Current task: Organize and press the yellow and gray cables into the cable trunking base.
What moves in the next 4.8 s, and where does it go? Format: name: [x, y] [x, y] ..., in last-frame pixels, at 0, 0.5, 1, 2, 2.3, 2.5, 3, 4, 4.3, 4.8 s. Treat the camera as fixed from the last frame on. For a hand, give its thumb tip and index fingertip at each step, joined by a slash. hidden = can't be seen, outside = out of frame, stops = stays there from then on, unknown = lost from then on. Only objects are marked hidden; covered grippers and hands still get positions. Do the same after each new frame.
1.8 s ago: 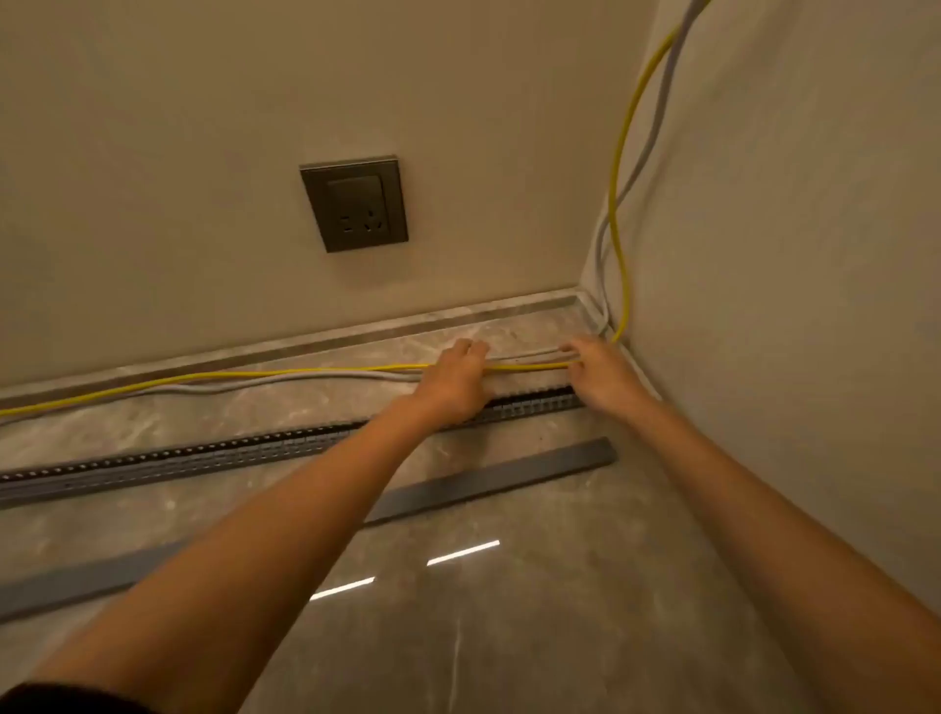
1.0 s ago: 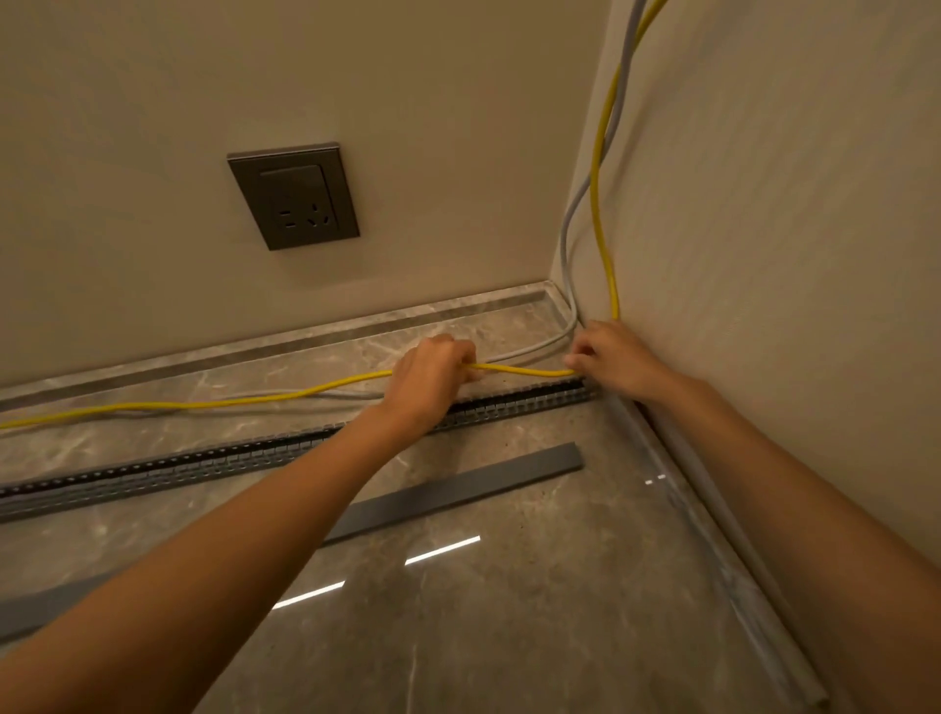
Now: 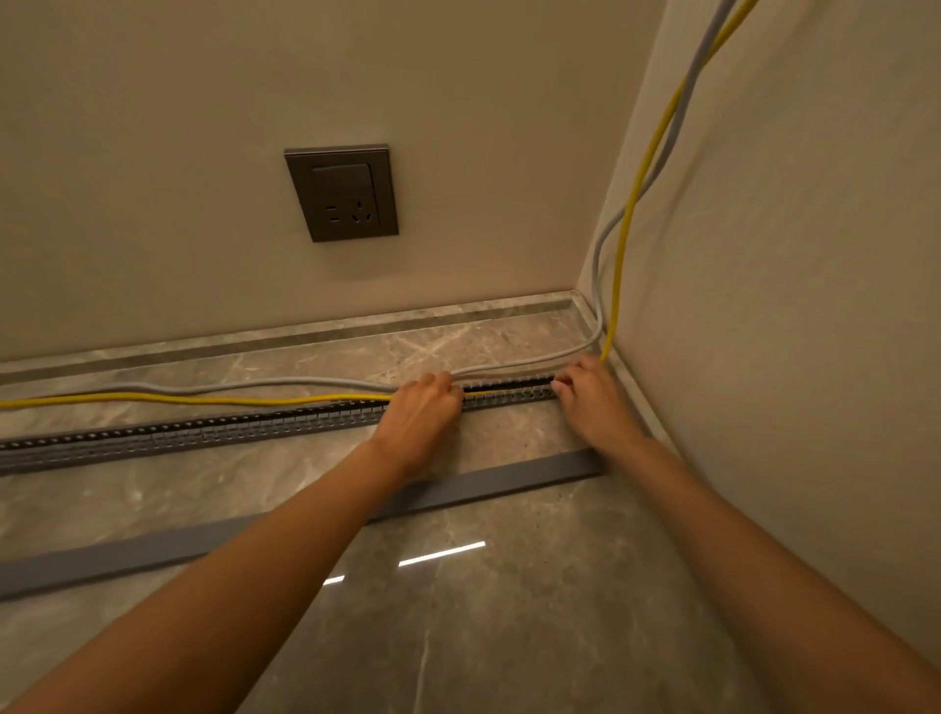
yellow cable: [500, 392] [505, 388] [488, 389] [353, 394] [366, 396] [364, 395] [303, 398] [253, 404] [277, 400] [275, 398]
gray cable: [515, 364] [510, 363] [514, 375] [506, 382] [511, 387] [510, 384] [432, 393] [430, 388] [427, 387] [411, 388]
left hand: [448, 396]/[455, 377] [459, 391]/[461, 373] [446, 407]/[447, 397] [443, 400]/[442, 392] [439, 437]/[451, 415] [458, 403]/[469, 379] [389, 366]/[401, 349] [379, 380]/[361, 387] [374, 379]/[366, 382] [367, 381]/[356, 376]
right hand: [557, 378]/[557, 380] [564, 359]/[546, 342] [558, 372]/[560, 375] [557, 365]/[558, 371] [561, 371]/[564, 380] [565, 370]/[560, 368] [471, 396]/[458, 380] [495, 383]/[486, 375] [491, 387]/[476, 368] [461, 391]/[457, 388]

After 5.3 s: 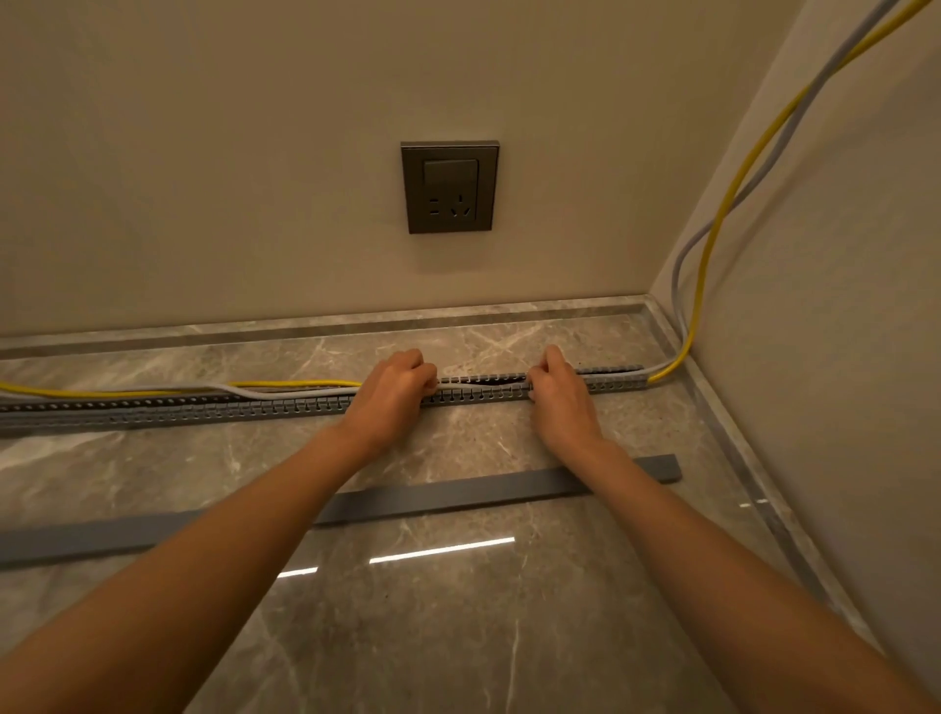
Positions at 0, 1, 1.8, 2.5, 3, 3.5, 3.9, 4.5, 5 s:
yellow cable: [341, 383] [327, 391] [211, 393] [198, 397] [194, 394] [225, 395] [244, 398] [231, 398] [240, 400]
gray cable: [482, 386] [454, 391] [373, 392] [363, 396] [360, 393] [368, 397] [387, 397] [240, 391] [265, 398]
left hand: [414, 398]/[417, 397] [411, 398]/[423, 382] [333, 396]/[324, 384] [304, 385]/[310, 378] [279, 383]/[291, 370] [296, 455]/[301, 435] [333, 442]/[338, 420] [310, 405]/[336, 381] [248, 409]/[237, 390]
right hand: [542, 387]/[534, 386] [501, 402]/[477, 379] [414, 405]/[420, 388] [419, 392]/[422, 390] [425, 392]/[425, 389] [431, 416]/[425, 404] [437, 404]/[423, 396] [372, 413]/[360, 393] [368, 399]/[362, 386]

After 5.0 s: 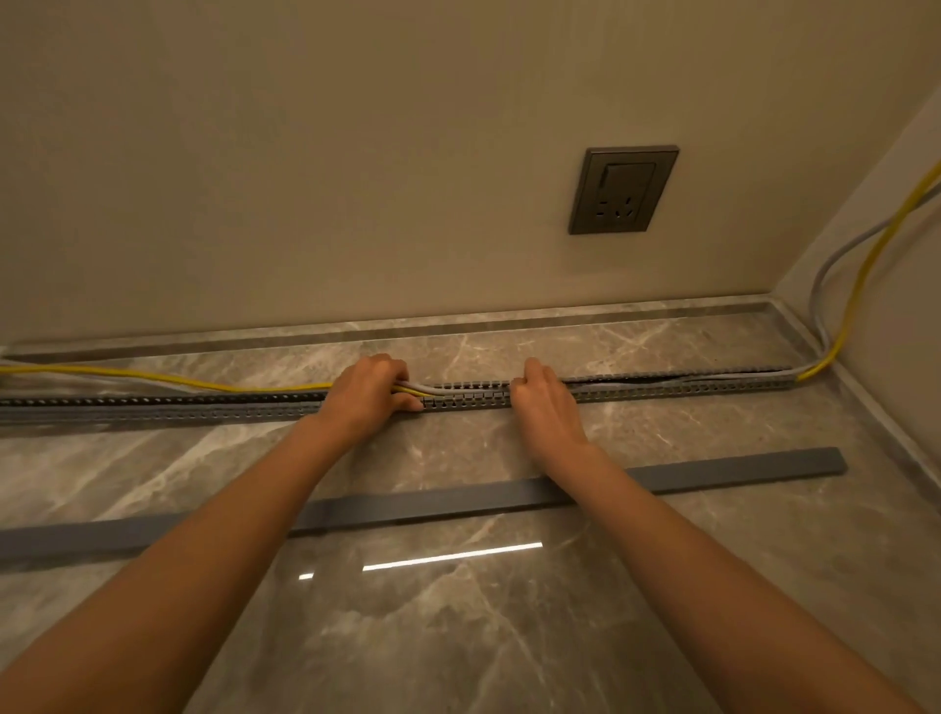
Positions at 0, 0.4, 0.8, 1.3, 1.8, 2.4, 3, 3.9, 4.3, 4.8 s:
yellow cable: [412, 392] [405, 388] [399, 389] [398, 393] [263, 395] [270, 400] [222, 394] [153, 387] [132, 389] [245, 405]
gray cable: [434, 390] [423, 389] [406, 384] [403, 387] [393, 391] [396, 400] [347, 401] [282, 401] [270, 406] [272, 404]
left hand: [419, 400]/[402, 383] [422, 398]/[399, 385] [380, 374]/[352, 396] [376, 383]/[357, 381] [353, 379]/[367, 369] [353, 408]/[362, 402] [285, 395]/[319, 372] [258, 396]/[249, 393] [199, 428]/[205, 422] [235, 402]/[239, 393]
right hand: [536, 392]/[521, 380] [459, 399]/[449, 386] [431, 392]/[427, 377] [428, 390]/[425, 385] [431, 389]/[428, 390] [440, 394]/[435, 393] [391, 394]/[382, 398] [313, 407]/[313, 399] [307, 405]/[309, 405] [318, 404]/[317, 401]

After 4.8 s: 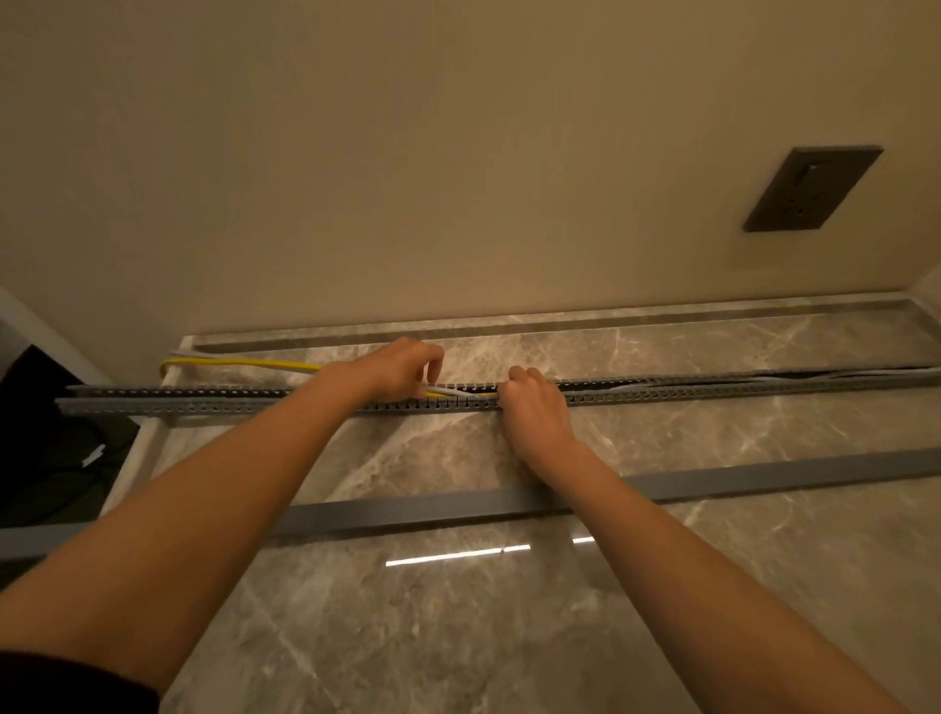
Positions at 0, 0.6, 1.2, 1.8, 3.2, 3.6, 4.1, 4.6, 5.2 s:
yellow cable: [438, 395] [418, 389] [390, 388] [287, 380] [319, 376] [321, 386] [325, 386] [324, 391] [231, 373]
gray cable: [463, 393] [435, 388] [424, 390] [441, 393] [319, 370] [321, 383] [326, 381] [327, 393] [231, 367]
left hand: [424, 392]/[427, 383] [396, 381]/[397, 374] [364, 369]/[371, 368] [368, 380]/[380, 374] [292, 384]/[292, 366] [286, 382]/[278, 377] [296, 371]/[296, 360] [313, 379]/[280, 380] [220, 354]/[195, 376]
right hand: [516, 393]/[505, 391] [472, 398]/[454, 389] [478, 436]/[470, 411] [511, 407]/[512, 395] [350, 387]/[350, 380] [347, 390]/[352, 377] [365, 397]/[354, 371] [349, 407]/[361, 395] [255, 383]/[253, 370]

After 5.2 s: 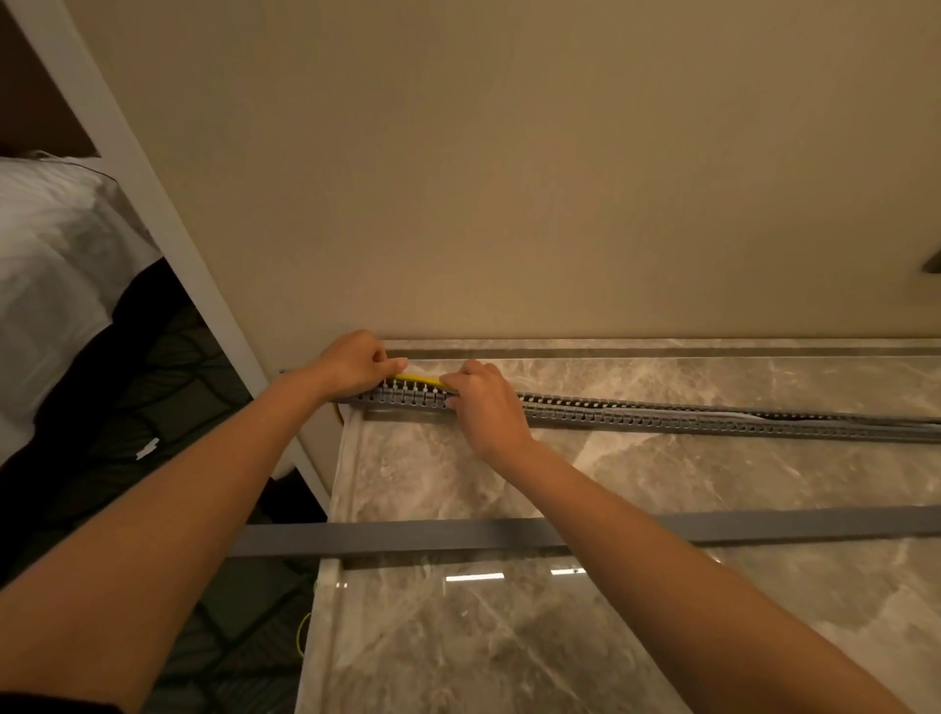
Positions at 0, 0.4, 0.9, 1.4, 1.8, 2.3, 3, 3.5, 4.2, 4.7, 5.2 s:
yellow cable: [422, 380] [425, 386] [428, 392] [416, 388] [394, 384] [379, 371] [390, 378] [376, 381] [379, 382] [380, 386] [390, 385]
gray cable: [422, 374] [425, 378] [431, 388] [593, 411] [582, 408] [543, 405] [545, 404] [630, 408] [626, 408] [633, 408] [634, 408]
left hand: [406, 361]/[384, 381] [396, 389]/[381, 375] [400, 383]/[394, 375] [404, 377]/[395, 375] [363, 359]/[371, 365] [341, 352]/[346, 351] [339, 344]/[347, 383] [321, 325]/[302, 358] [320, 360]/[312, 383] [325, 372]/[317, 380] [309, 404]/[315, 382]
right hand: [454, 393]/[443, 379] [455, 393]/[446, 386] [460, 413]/[451, 408] [468, 449]/[450, 417] [445, 408]/[447, 396] [375, 390]/[378, 357] [381, 387]/[379, 368] [385, 388]/[385, 380] [398, 392]/[385, 371] [408, 401]/[394, 387] [414, 397]/[398, 377]

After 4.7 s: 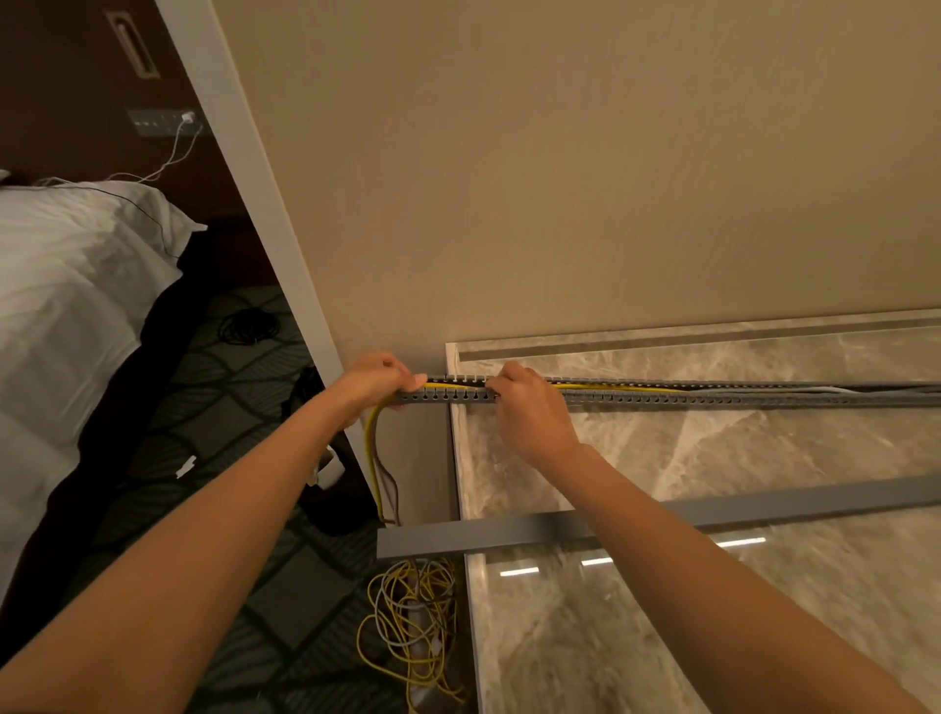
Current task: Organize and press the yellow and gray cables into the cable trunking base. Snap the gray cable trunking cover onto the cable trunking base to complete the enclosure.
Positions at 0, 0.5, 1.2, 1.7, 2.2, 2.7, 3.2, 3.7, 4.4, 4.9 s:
yellow cable: [456, 387] [466, 385] [524, 385] [634, 381] outside stops
gray cable: [720, 392] [722, 392] [737, 393] [813, 391] [804, 388] stops
gray trunking cover: [706, 509] [706, 509] [706, 509] [706, 509] [706, 477] [781, 473] [767, 453] [814, 438] [858, 427] [832, 410]
left hand: [427, 376]/[419, 385] [417, 408]/[420, 387] [457, 394]/[474, 379] [627, 407]/[610, 397] [919, 525]/[887, 485] outside outside outside outside outside
right hand: [512, 399]/[493, 386] [517, 395]/[496, 377] [580, 408]/[569, 389] [761, 455]/[745, 422] outside outside outside outside outside outside

